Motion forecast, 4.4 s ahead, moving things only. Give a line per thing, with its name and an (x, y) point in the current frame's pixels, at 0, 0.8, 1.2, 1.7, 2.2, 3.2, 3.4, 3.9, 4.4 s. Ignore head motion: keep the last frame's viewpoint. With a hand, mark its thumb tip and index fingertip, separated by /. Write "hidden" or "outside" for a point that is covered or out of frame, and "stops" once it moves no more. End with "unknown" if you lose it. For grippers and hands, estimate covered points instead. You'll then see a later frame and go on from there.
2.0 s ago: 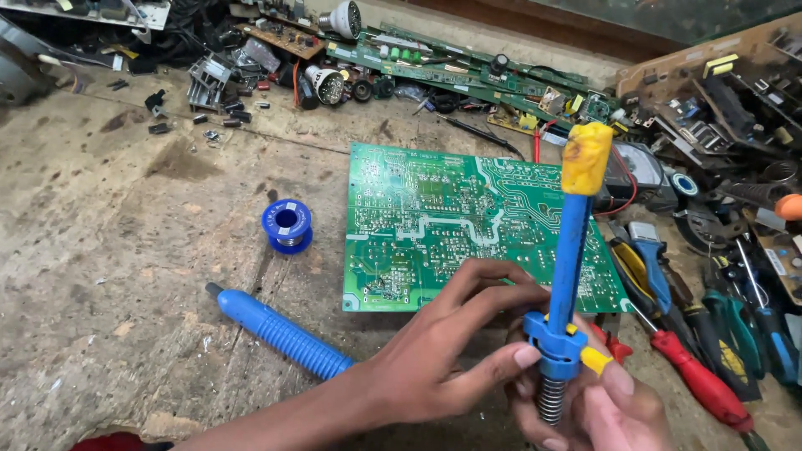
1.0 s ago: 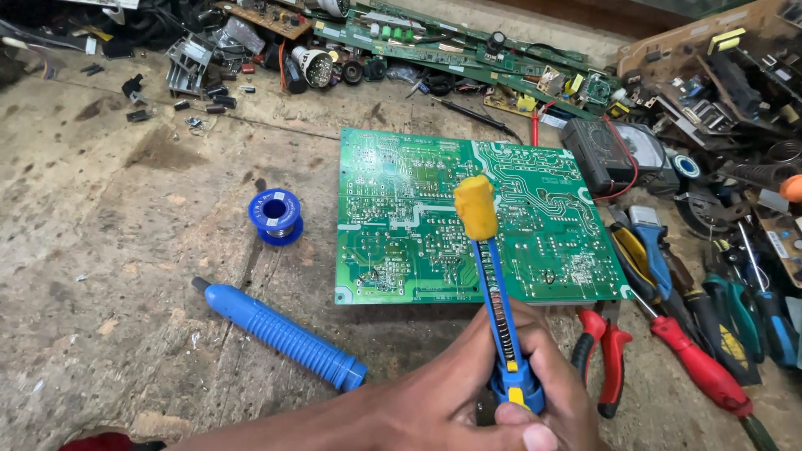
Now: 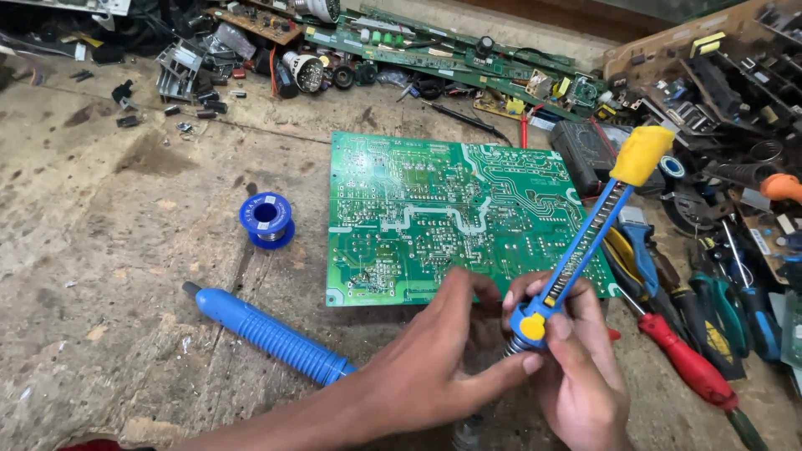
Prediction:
blue and yellow desoldering pump plunger with spring: (531, 323) (553, 317) (529, 302) (530, 296) (503, 309) (507, 318) (506, 311) (511, 306) (496, 298)
left hand: (535, 365)/(501, 312) (483, 312)/(513, 299) (466, 288)/(503, 278) (490, 291)/(540, 268) (498, 312)/(491, 279) (489, 301)/(497, 280) (484, 294)/(494, 277) (487, 290)/(502, 271) (481, 287)/(497, 276)
right hand: (559, 326)/(536, 296) (623, 354)/(656, 302) (504, 356)/(552, 270) (514, 344)/(538, 273) (524, 326)/(525, 288) (535, 331)/(524, 306) (543, 327)/(530, 304) (513, 347)/(517, 304) (504, 348)/(518, 301)

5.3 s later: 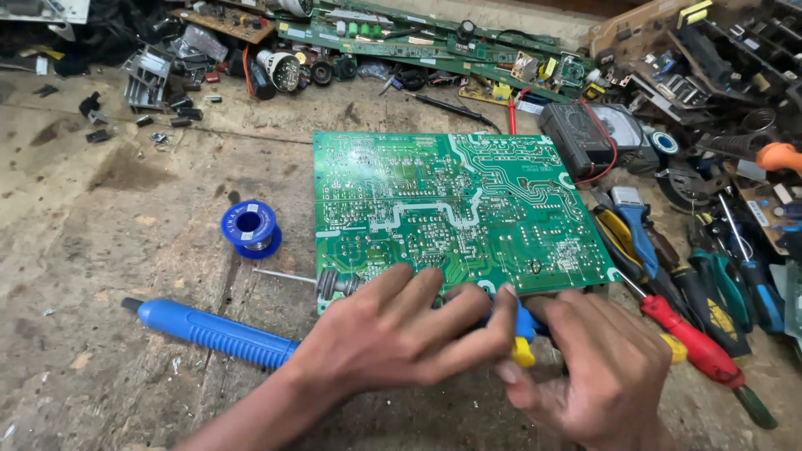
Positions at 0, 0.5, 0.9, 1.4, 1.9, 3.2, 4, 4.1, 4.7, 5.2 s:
blue and yellow desoldering pump plunger with spring: (515, 319) (489, 308) (488, 310) (492, 315) (484, 307) (505, 294) (491, 282) (489, 282) (482, 288) (469, 303)
left hand: (486, 301)/(499, 297) (496, 336)/(478, 278) (491, 334)/(473, 280) (502, 341)/(474, 284) (487, 328)/(457, 286) (466, 287)/(487, 266) (489, 347)/(478, 251) (500, 369)/(470, 258) (506, 356)/(444, 291) (473, 379)/(442, 278)
right hand: (510, 373)/(526, 312) (514, 327)/(526, 305) (505, 324)/(524, 305) (516, 320)/(522, 304) (506, 317)/(518, 299) (519, 317)/(528, 277) (482, 329)/(515, 275) (479, 330)/(511, 276) (470, 328)/(503, 280) (458, 346)/(478, 271)

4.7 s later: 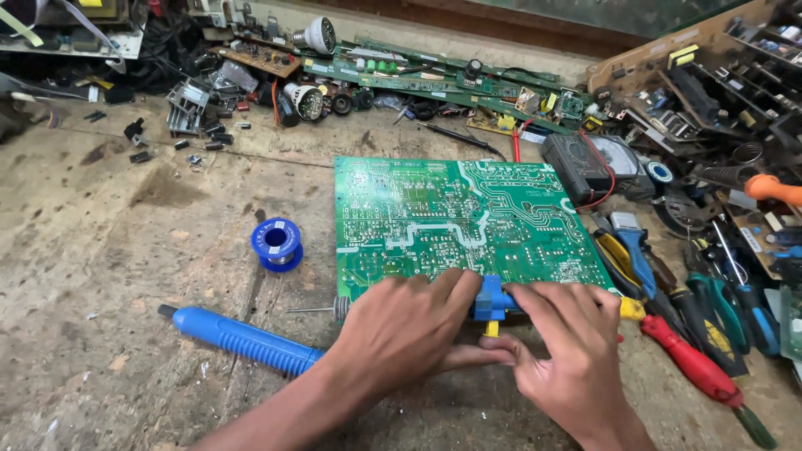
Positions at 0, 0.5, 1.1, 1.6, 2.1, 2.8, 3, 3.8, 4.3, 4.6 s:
blue and yellow desoldering pump plunger with spring: (491, 299) (478, 314) (474, 311) (479, 303) (497, 318) (482, 315) (472, 305) (475, 298) (474, 295) (482, 293)
left hand: (513, 361)/(457, 302) (483, 384)/(454, 291) (483, 374)/(446, 292) (490, 376)/(442, 299) (503, 376)/(483, 295) (505, 347)/(457, 290) (505, 330)/(447, 293) (508, 331)/(432, 294) (487, 298)/(441, 275) (490, 344)/(468, 263)
right hand: (480, 336)/(510, 293) (468, 354)/(487, 284) (463, 344)/(484, 280) (466, 349)/(511, 296) (495, 364)/(534, 305) (551, 335)/(569, 297) (536, 332)/(555, 306) (552, 318)/(549, 308) (537, 327)/(551, 304) (560, 312)/(564, 299)

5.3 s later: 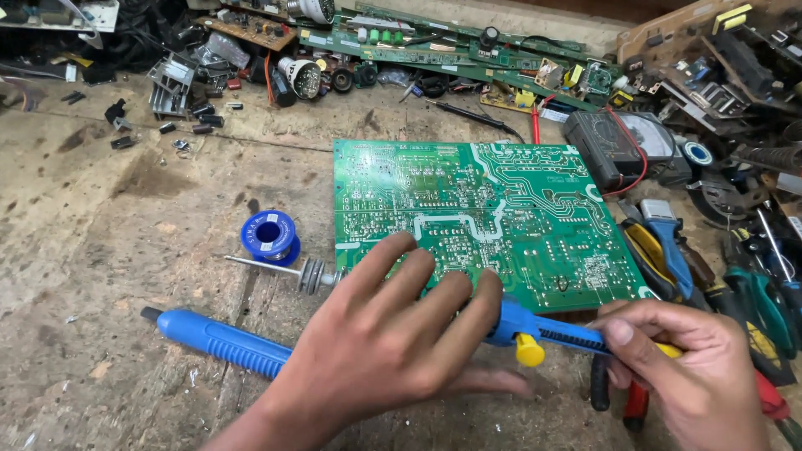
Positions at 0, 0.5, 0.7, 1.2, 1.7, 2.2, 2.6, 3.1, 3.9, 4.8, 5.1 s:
blue and yellow desoldering pump plunger with spring: (504, 322) (540, 358) (537, 352) (534, 352) (541, 360) (546, 362) (549, 365) (551, 361) (582, 370) (536, 361) (549, 369)
left hand: (535, 371)/(485, 281) (512, 355)/(516, 313) (505, 343)/(521, 302) (507, 333)/(519, 304) (514, 341)/(533, 310) (516, 344)/(534, 312) (522, 345)/(542, 313) (527, 342)/(546, 313) (549, 355)/(561, 320) (535, 342)/(546, 342) (563, 360)/(573, 352)
right hand: (606, 328)/(600, 343) (546, 402)/(534, 332) (545, 399)/(517, 344) (534, 372)/(537, 382) (541, 385)/(544, 389) (529, 399)/(536, 363) (541, 397)/(544, 369) (534, 390)/(542, 359) (532, 428)/(609, 345) (603, 363)/(623, 368) (584, 373)/(600, 366)

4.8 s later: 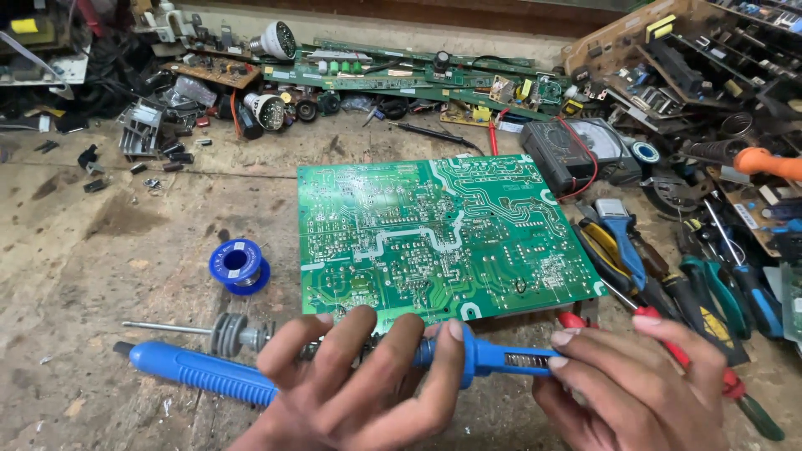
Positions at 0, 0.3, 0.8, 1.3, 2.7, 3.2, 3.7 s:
blue and yellow desoldering pump plunger with spring: (466, 355) (479, 361) (486, 325) (474, 319) hidden hidden outside
blue ribbed desoldering pump barrel: (215, 375) (215, 375) (215, 375) (215, 375) outside outside outside
left hand: (448, 335)/(455, 334) (472, 349)/(478, 340) (384, 267)/(369, 269) (446, 356)/(398, 247) outside outside outside
right hand: (540, 353)/(554, 356) (524, 364)/(534, 356) (571, 382)/(556, 343) (544, 359)/(525, 329) unknown

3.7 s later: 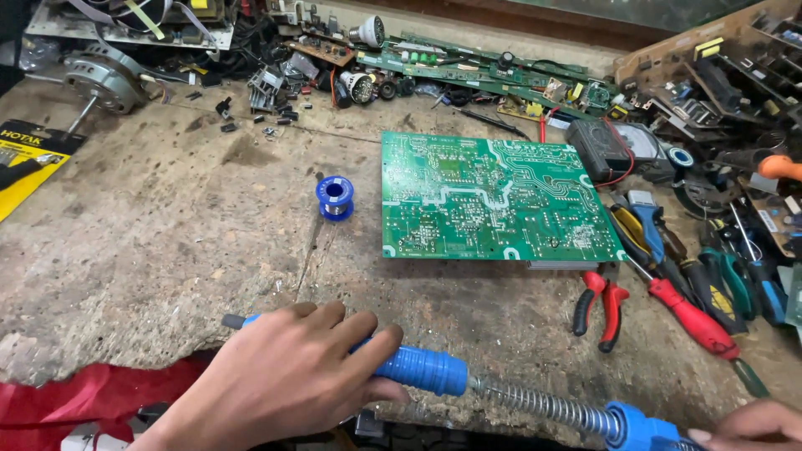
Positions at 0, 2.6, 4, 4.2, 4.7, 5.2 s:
blue and yellow desoldering pump plunger with spring: (624, 427) (700, 425) (650, 413) (591, 411) (559, 422) outside
blue ribbed desoldering pump barrel: (363, 353) (341, 347) (341, 375) (351, 385) (368, 410) (387, 433)
left hand: (410, 388)/(375, 345) (385, 377)/(357, 340) (389, 411)/(359, 360) (403, 413)/(368, 366) (436, 442)/(397, 392) (437, 441)/(417, 405)
right hand: outside/(706, 438) outside/(765, 413) (747, 422)/(750, 412) (687, 437)/(656, 393) (575, 443)/(574, 387) outside/(576, 422)

